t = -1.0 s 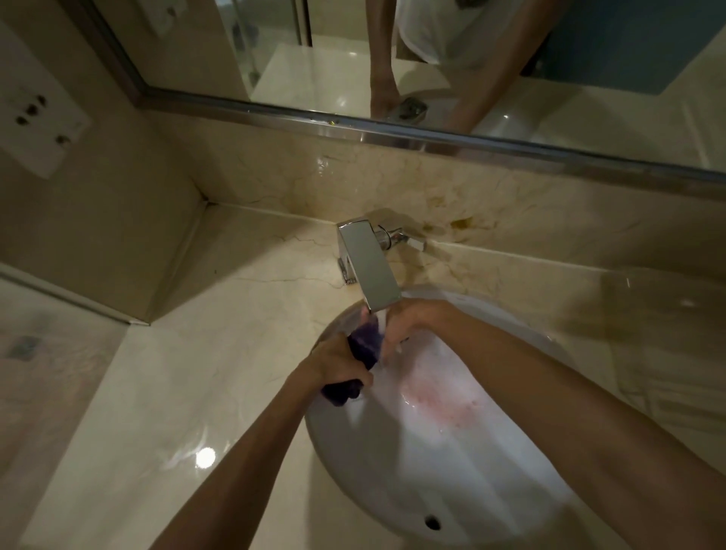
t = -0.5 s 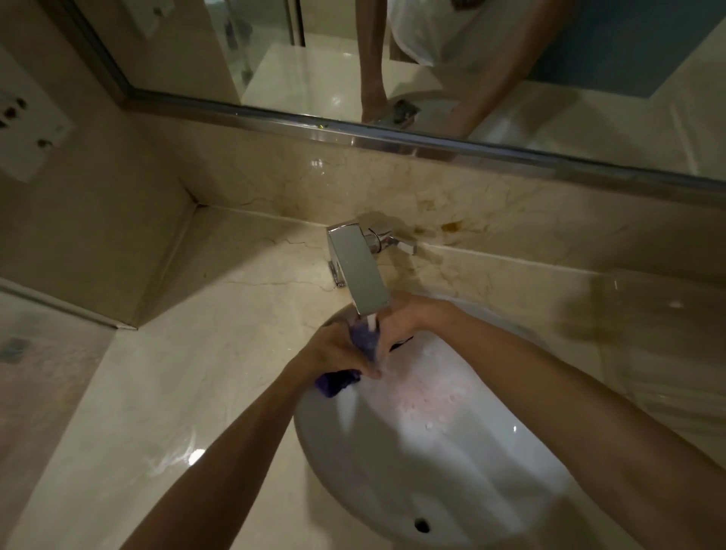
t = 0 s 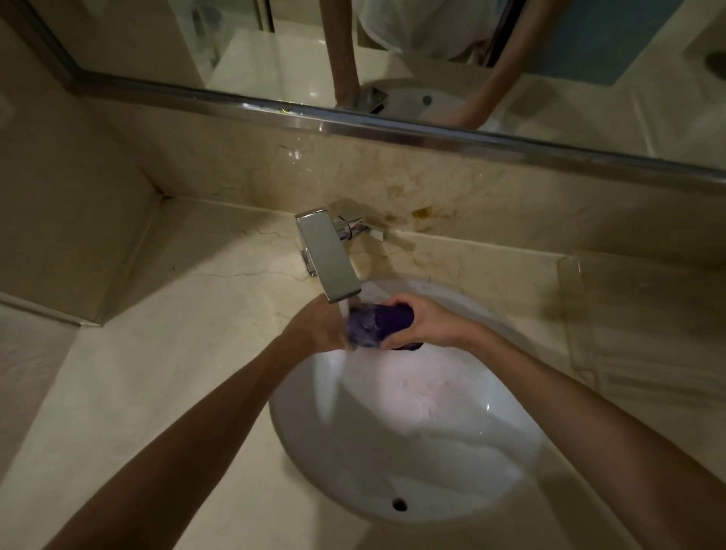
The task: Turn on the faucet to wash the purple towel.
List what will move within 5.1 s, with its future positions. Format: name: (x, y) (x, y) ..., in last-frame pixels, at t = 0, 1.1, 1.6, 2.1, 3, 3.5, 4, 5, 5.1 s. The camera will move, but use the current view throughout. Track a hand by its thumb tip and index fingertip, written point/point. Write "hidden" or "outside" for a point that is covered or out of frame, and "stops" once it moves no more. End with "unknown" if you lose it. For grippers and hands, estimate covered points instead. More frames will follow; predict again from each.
purple towel: (379, 325) (370, 346) (339, 361) (320, 337) (383, 322) (379, 376) (367, 392) (380, 436) (377, 429)
left hand: (355, 343)/(354, 311) (345, 355)/(348, 335) (348, 389)/(340, 388) (314, 366)/(298, 331) (367, 342)/(362, 317) (363, 336)/(375, 325) (349, 383)/(356, 359) (397, 379)/(391, 367) (390, 395)/(384, 366)
right hand: (383, 346)/(381, 315) (384, 353)/(376, 327) (366, 346)/(357, 330) (341, 357)/(334, 327) (382, 344)/(384, 310) unknown

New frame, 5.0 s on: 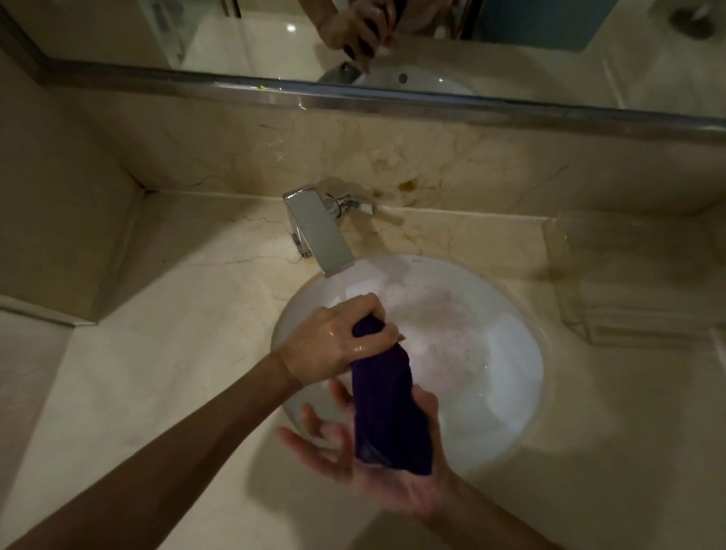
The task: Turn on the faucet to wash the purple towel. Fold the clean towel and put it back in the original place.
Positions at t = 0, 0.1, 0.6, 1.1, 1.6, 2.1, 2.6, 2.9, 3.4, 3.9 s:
purple towel: (386, 397) (382, 389) (371, 383) (372, 368) (372, 370) (357, 372) (351, 342) (362, 361) (496, 373) (686, 297)
left hand: (398, 342)/(391, 331) (393, 355)/(384, 331) (345, 363)/(362, 346) (347, 373)/(360, 351) (350, 382)/(359, 347) (310, 377)/(320, 351) (344, 384)/(326, 341) (365, 414)/(346, 359) (477, 359)/(469, 338) (677, 259)/(680, 237)

